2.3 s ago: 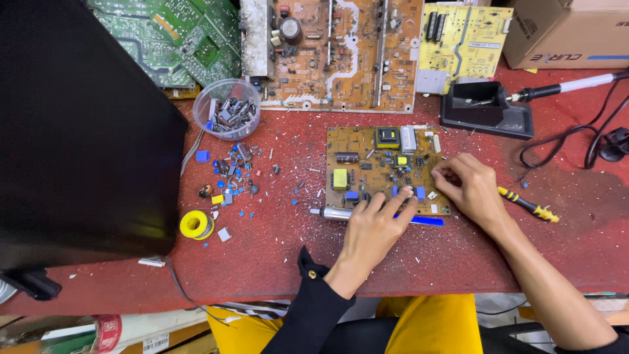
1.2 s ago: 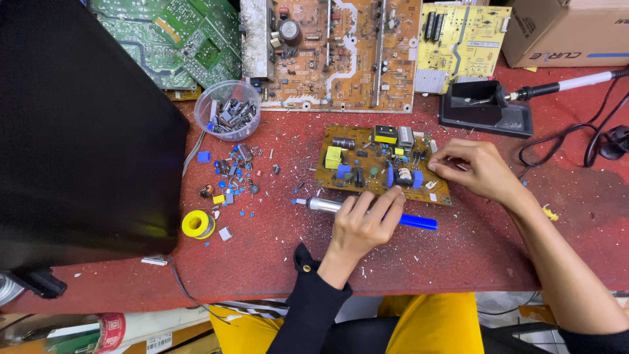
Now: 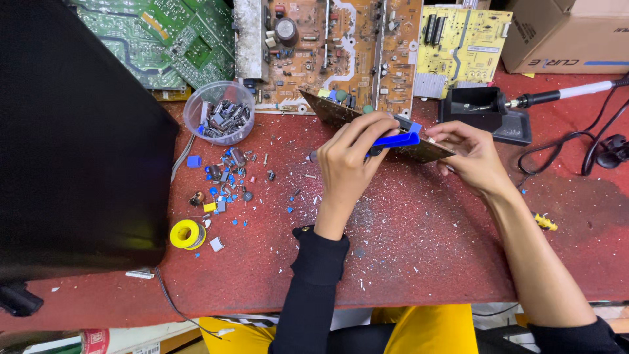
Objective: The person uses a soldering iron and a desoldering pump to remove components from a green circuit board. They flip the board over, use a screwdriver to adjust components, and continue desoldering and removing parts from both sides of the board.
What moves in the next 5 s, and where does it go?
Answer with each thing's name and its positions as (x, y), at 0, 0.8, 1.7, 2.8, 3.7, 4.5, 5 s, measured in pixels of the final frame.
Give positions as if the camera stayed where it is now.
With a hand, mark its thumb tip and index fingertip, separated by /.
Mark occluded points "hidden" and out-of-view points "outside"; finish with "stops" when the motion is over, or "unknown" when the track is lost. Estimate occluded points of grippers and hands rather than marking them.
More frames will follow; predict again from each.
green and brown circuit board: (378, 128) (369, 120) stops
left hand: (397, 132)/(400, 123) (394, 124)/(393, 106) (390, 125)/(387, 106) stops
right hand: (431, 150)/(430, 132) (417, 152)/(418, 133) stops

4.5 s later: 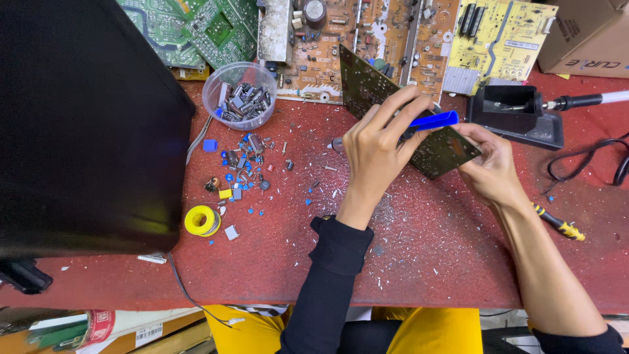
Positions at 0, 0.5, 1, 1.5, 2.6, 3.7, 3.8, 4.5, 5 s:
blue and silver desoldering pump: (396, 131) (395, 130) (394, 131) (394, 131) (395, 132) (394, 131) (394, 131) (392, 138) (389, 141)
right hand: (447, 153)/(448, 133) (448, 152)/(450, 130) (447, 152)/(450, 134) (445, 156)/(447, 139) (450, 152)/(449, 143) (458, 155)/(453, 144) (459, 155)/(453, 142) (437, 172)/(453, 155) (441, 169)/(445, 161)

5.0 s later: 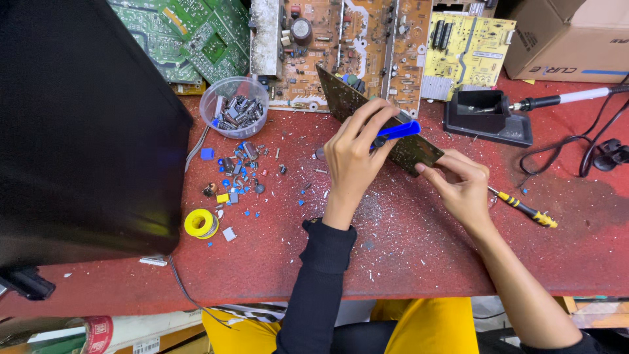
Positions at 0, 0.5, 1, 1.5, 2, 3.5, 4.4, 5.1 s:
green and brown circuit board: (377, 122) (408, 133) (375, 167) stops
blue and silver desoldering pump: (370, 141) (322, 132) (290, 158) (290, 162) (288, 160) (278, 155) (326, 118) (340, 124)
yellow and black screwdriver: (501, 195) (501, 195) (501, 195) (501, 195) (501, 195) (487, 198) (503, 184) (503, 184)
white and black soldering iron: (561, 98) (561, 98) (561, 98) (561, 98) (561, 98) (561, 98) (621, 90) (505, 154)
left hand: (405, 130)/(400, 110) (350, 112)/(324, 92) (325, 142)/(301, 146) (323, 142)/(303, 145) (321, 142)/(299, 142) (299, 123)/(278, 122) (323, 109)/(309, 102) (340, 110)/(327, 111)
right hand: (421, 167)/(424, 160) (467, 158)/(475, 154) (425, 156)/(415, 156) (422, 156)/(416, 154) (419, 154)/(415, 144) (480, 191)/(472, 179) (625, 128)/(617, 133) (502, 147)/(500, 145)

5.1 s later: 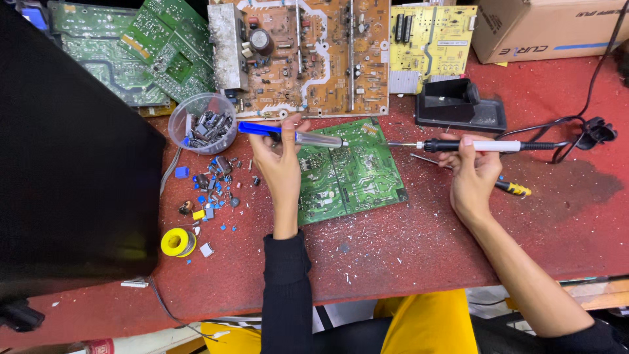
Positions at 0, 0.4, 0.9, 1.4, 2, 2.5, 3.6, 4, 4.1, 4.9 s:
blue and silver desoldering pump: (293, 136) (304, 138) (325, 140) (328, 140) (297, 136) stops
left hand: (290, 122)/(279, 123) (302, 125)/(285, 122) (326, 130)/(310, 125) (331, 133)/(314, 129) (297, 126)/(280, 124) stops

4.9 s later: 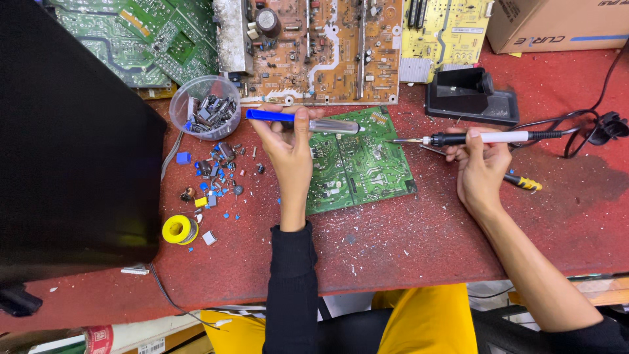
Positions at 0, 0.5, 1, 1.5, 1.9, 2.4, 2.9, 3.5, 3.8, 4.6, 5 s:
blue and silver desoldering pump: (305, 122) (304, 128) (324, 126) (325, 120) (327, 121) (333, 121) (346, 121) (358, 121) (361, 121) (288, 123) (289, 124)
white and black soldering iron: (477, 138) (476, 137) (477, 136) (474, 136) (474, 136) (497, 133) (528, 129) (527, 128) (525, 128) (472, 136) (471, 135)
left hand: (304, 111)/(285, 109) (306, 111)/(294, 111) (308, 118)/(312, 107) (309, 118)/(311, 100) (312, 120)/(313, 106) (325, 116)/(323, 106) (351, 118)/(342, 92) (367, 122)/(356, 98) (372, 120)/(364, 100) (296, 117)/(267, 103) (298, 118)/(271, 104)
right hand: (471, 130)/(470, 130) (470, 129)/(471, 130) (472, 129)/(472, 129) (469, 129)/(469, 127) (468, 130)/(468, 129) (491, 126)/(491, 127) (530, 120)/(530, 123) (529, 120)/(529, 123) (528, 120)/(527, 122) (468, 129)/(467, 127) (467, 127)/(466, 125)

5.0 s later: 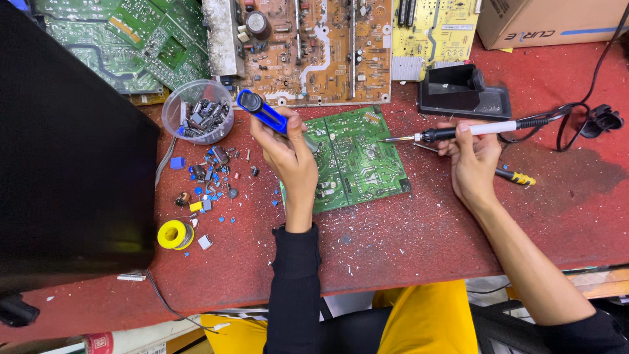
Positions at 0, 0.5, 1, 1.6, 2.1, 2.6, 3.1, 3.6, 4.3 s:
left hand: (291, 119)/(263, 105) (292, 118)/(264, 105) (293, 118)/(265, 104) (292, 118)/(265, 105) (295, 119)/(267, 105) (292, 118)/(267, 102) (296, 119)/(271, 103) (297, 119)/(271, 101) (300, 120)/(276, 106)

